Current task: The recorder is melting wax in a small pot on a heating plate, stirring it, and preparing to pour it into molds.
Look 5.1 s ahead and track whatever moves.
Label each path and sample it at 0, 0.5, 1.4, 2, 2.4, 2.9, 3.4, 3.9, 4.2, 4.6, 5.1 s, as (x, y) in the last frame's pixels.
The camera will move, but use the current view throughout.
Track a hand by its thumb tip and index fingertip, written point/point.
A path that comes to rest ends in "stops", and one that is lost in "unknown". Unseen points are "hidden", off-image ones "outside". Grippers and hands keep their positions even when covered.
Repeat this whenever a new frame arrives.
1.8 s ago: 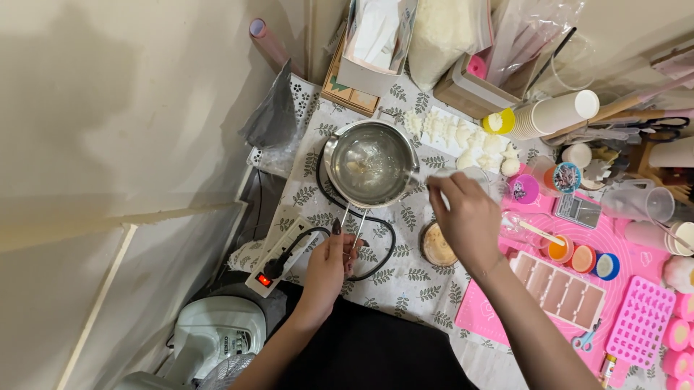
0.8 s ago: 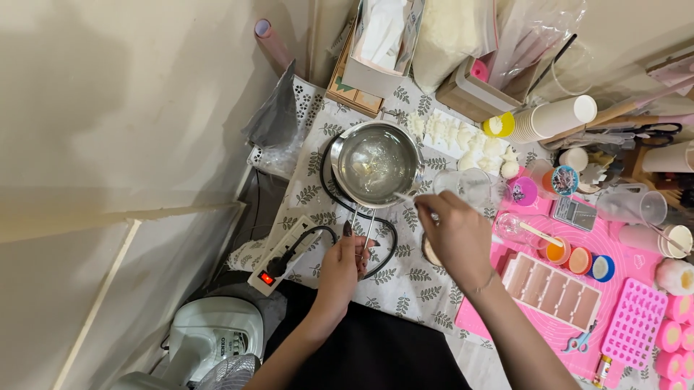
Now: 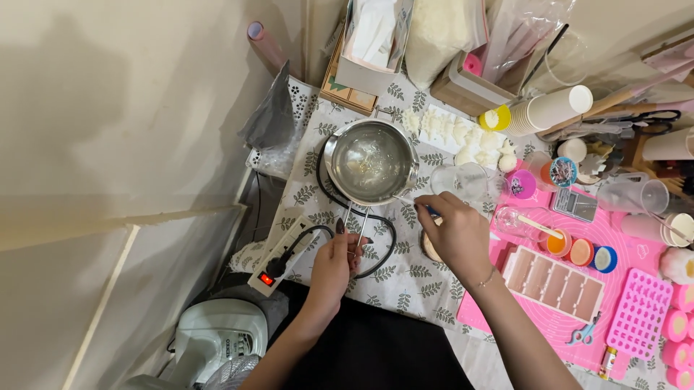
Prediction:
small steel melting pot with wire handle: (371, 161) (371, 163) (370, 159) (371, 152) (398, 98) outside (417, 17) (394, 177) (389, 180) (384, 169) (395, 173)
blue-handled palette knife: (423, 207) (429, 185) (428, 142) (472, 248) (461, 249) (467, 243) (462, 236) (465, 231) (460, 237) (448, 234) (460, 215)
left hand: (343, 232)/(366, 246) (340, 233)/(360, 245) (323, 221)/(342, 237) (319, 195)/(326, 216) (295, 149)/(297, 186) outside (267, 28)/(249, 86) (334, 224)/(338, 245) (346, 226)/(353, 245) (350, 223)/(362, 244) (350, 245)/(334, 232)
right hand: (420, 205)/(420, 201) (429, 188)/(429, 185) (426, 148)/(426, 144) (479, 255)/(473, 246) (466, 254)/(461, 246) (472, 246)/(466, 236) (470, 239)/(462, 231) (470, 241)/(465, 228) (466, 246)/(462, 235) (451, 242)/(448, 231) (467, 224)/(460, 211)

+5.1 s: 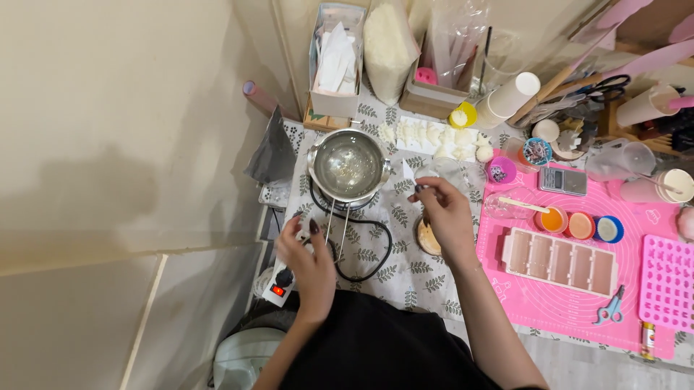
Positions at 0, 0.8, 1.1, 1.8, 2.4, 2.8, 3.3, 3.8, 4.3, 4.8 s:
blue-handled palette knife: (416, 186) (456, 230) (461, 230) (466, 235) (414, 209) (391, 180) (394, 191) (471, 236) (628, 273) outside
left hand: (320, 228)/(307, 221) (452, 223)/(450, 216) (458, 223)/(453, 214) (461, 212)/(456, 206) (390, 176)/(389, 173) (352, 156)/(348, 155) (380, 169)/(381, 166) (429, 180)/(428, 187) (610, 244)/(610, 233) outside
right hand: (423, 192)/(416, 184) (463, 240)/(457, 228) (468, 242)/(463, 229) (474, 242)/(466, 231) (420, 215)/(414, 205) (397, 185)/(390, 180) (402, 197)/(393, 187) (477, 238)/(467, 231) (636, 285)/(624, 270) outside

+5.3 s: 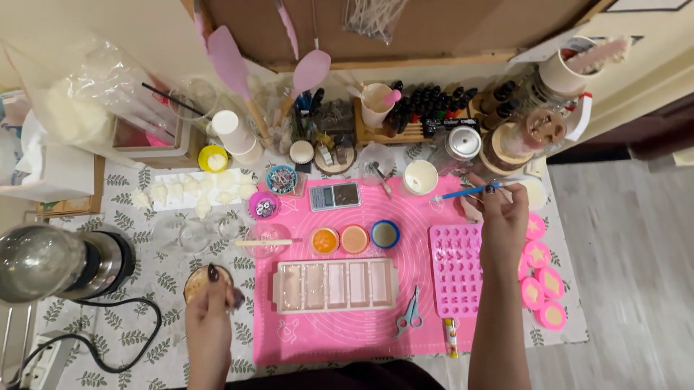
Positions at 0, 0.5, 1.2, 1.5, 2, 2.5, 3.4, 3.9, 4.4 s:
blue-handled palette knife: (468, 192) (450, 169) (380, 101) hidden hidden hidden hidden hidden hidden
long metal spoon: (383, 180) (383, 180) (383, 180) (383, 180) (383, 180) (387, 170) (446, 166) (325, 241) (247, 252)
left hand: (217, 280)/(232, 296) (226, 269)/(240, 269) (192, 286)/(213, 278) (203, 291)/(207, 285) (164, 300)/(199, 300) (173, 319)/(189, 315) (171, 361)/(185, 359) (162, 364)/(150, 353) outside
right hand: (488, 189)/(493, 184) (469, 169)/(476, 167) (387, 100)/(390, 92) (394, 120)/(395, 107) (377, 189)/(373, 176) (381, 177)/(379, 170) (470, 196)/(463, 192) (333, 268)/(323, 265) (227, 279)/(215, 277)

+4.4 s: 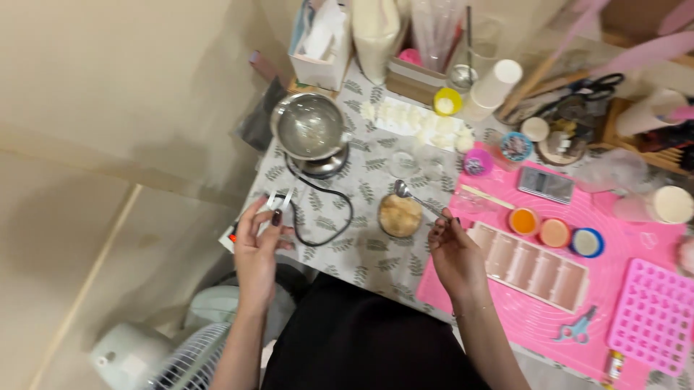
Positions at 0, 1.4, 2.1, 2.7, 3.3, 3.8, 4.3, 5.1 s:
small steel melting pot with wire handle: (309, 127) (303, 124) (304, 120) (300, 117) (300, 115) (306, 116) (303, 119) (308, 123)
long metal spoon: (424, 204) (397, 174) (351, 108) (343, 112) (342, 128) (352, 128) (336, 135) (338, 165)
left hand: (265, 219)/(272, 217) (283, 189)/(279, 180) (303, 178)/(302, 194) (303, 174)/(302, 190) (304, 172)/(305, 188) (306, 172)/(307, 187) (313, 177)/(315, 189) (318, 180)/(320, 192)
right hand: (457, 221)/(445, 213) (415, 186)/(408, 182) (377, 120)/(370, 109) (360, 131)/(354, 121) (362, 139)/(356, 131) (366, 147)/(362, 136) (340, 161)/(340, 150) (357, 180)/(355, 169)

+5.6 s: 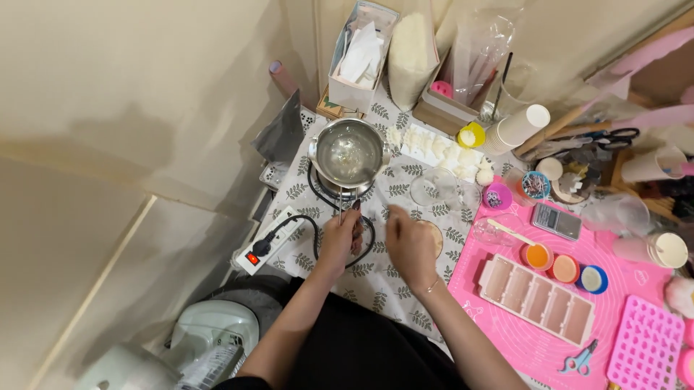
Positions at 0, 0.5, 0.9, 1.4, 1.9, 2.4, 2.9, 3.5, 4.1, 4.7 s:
long metal spoon: (383, 202) (375, 169) (354, 179) (348, 177) (369, 155) (348, 172) (371, 171) (353, 168) (350, 160) (339, 136)
left hand: (356, 212)/(357, 225) (349, 210)/(350, 225) (349, 210)/(352, 225) (347, 209)/(349, 225) (332, 205)/(330, 221) (314, 193)/(307, 206) (290, 169)/(304, 192) stops
right hand: (390, 218)/(387, 208) (387, 190)/(385, 179) (364, 199)/(367, 201) (358, 196)/(362, 195) (395, 160)/(386, 148) (378, 174)/(368, 164) (392, 187)/(380, 183) (383, 184)/(368, 167) (375, 173)/(365, 163) (358, 152)/(354, 143)

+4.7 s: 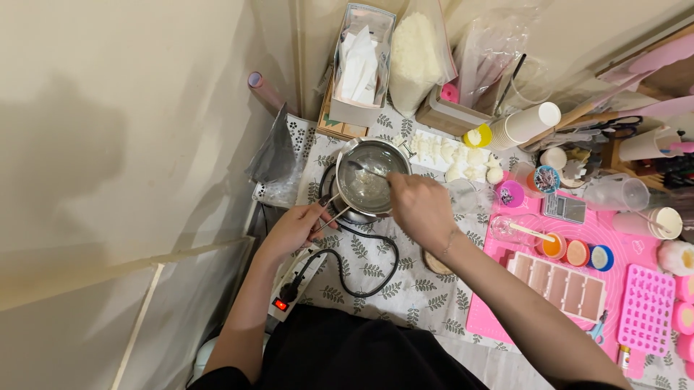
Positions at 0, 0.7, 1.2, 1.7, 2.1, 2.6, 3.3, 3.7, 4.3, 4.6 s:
long metal spoon: (376, 173) (377, 185) (370, 186) (371, 191) (370, 186) (356, 179) (364, 181) (382, 168) (403, 145) (413, 152)
left hand: (319, 202)/(332, 227) (319, 202)/(332, 229) (319, 205)/(332, 228) (319, 205)/(333, 228) (322, 204)/(335, 229) (325, 207)/(340, 230) (325, 206)/(341, 230) (327, 205)/(342, 230) (333, 212)/(346, 234) (336, 210)/(346, 236)
right hand: (400, 189)/(394, 180) (395, 205)/(391, 197) (385, 203)/(382, 199) (382, 208)/(380, 203) (379, 205)/(378, 202) (367, 193)/(367, 197) (374, 188)/(374, 193) (403, 181)/(398, 173) (430, 157)/(411, 140) (438, 168)/(428, 156)

